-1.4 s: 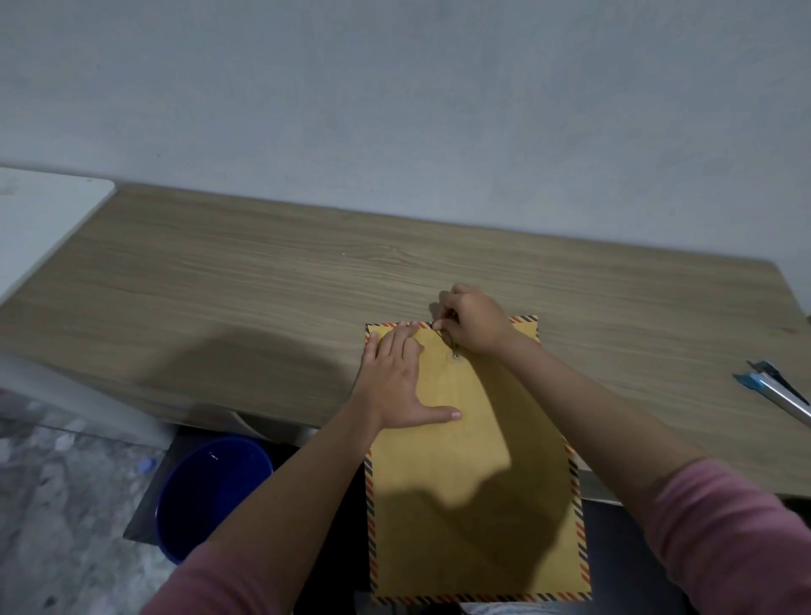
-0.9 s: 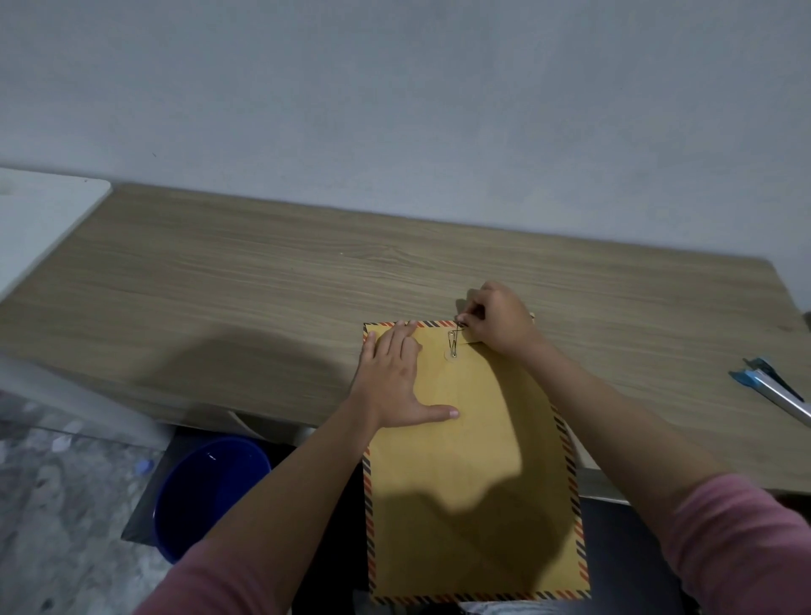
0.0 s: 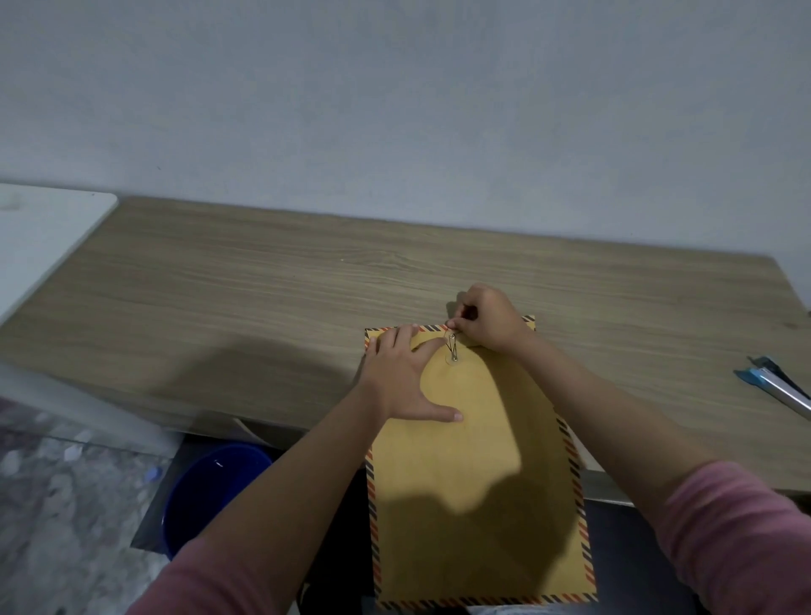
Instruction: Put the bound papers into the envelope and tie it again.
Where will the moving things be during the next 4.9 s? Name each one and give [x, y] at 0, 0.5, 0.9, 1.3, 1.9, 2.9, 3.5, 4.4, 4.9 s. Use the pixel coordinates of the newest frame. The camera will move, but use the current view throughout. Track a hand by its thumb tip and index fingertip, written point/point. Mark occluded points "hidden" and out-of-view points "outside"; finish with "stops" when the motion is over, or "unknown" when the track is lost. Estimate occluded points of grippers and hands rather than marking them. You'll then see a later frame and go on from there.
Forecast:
yellow envelope with striped border: [468, 449] [468, 449] [468, 449] [468, 449] [468, 449] [468, 449] [468, 449] [440, 408] [272, 216]
left hand: [459, 415]/[441, 334] [462, 411]/[444, 335] [464, 410]/[434, 335] [465, 410]/[431, 335] [464, 412]/[430, 335] [466, 413]/[426, 345] [464, 414]/[424, 347] [535, 357]/[499, 281] [330, 154]/outside
right hand: [450, 326]/[459, 324] [472, 348]/[471, 350] [467, 350]/[465, 351] [451, 360]/[449, 358] [450, 330]/[449, 329] [437, 331]/[439, 331] [446, 311]/[453, 312] [488, 295]/[478, 284] outside

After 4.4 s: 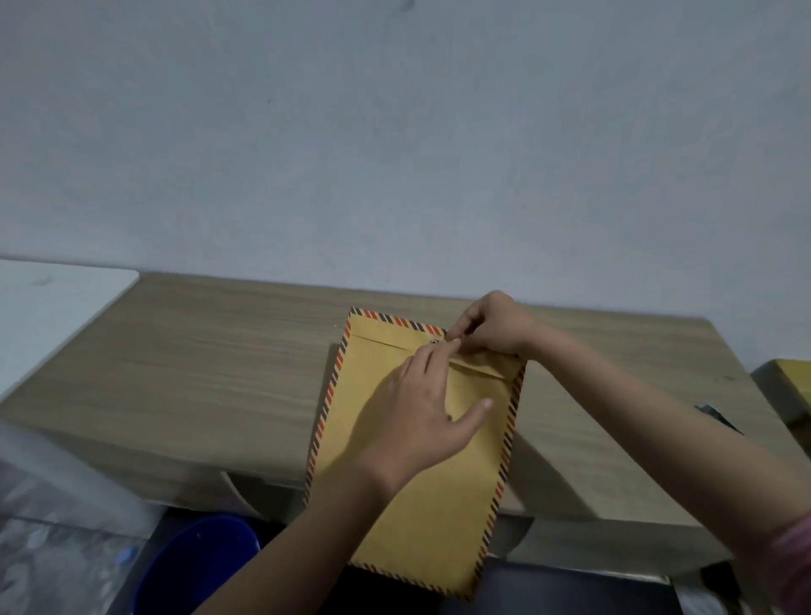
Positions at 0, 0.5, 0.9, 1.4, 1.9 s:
yellow envelope with striped border: [416, 445] [285, 280] [227, 262] [245, 288] [341, 365]
left hand: [491, 395]/[461, 334] [328, 243]/[365, 155] [170, 164]/[167, 76] [193, 292]/[194, 257] [295, 421]/[300, 357]
right hand: [457, 348]/[448, 339] [391, 120]/[372, 121] [369, 185]/[384, 168] [334, 251]/[344, 231] [348, 384]/[387, 354]

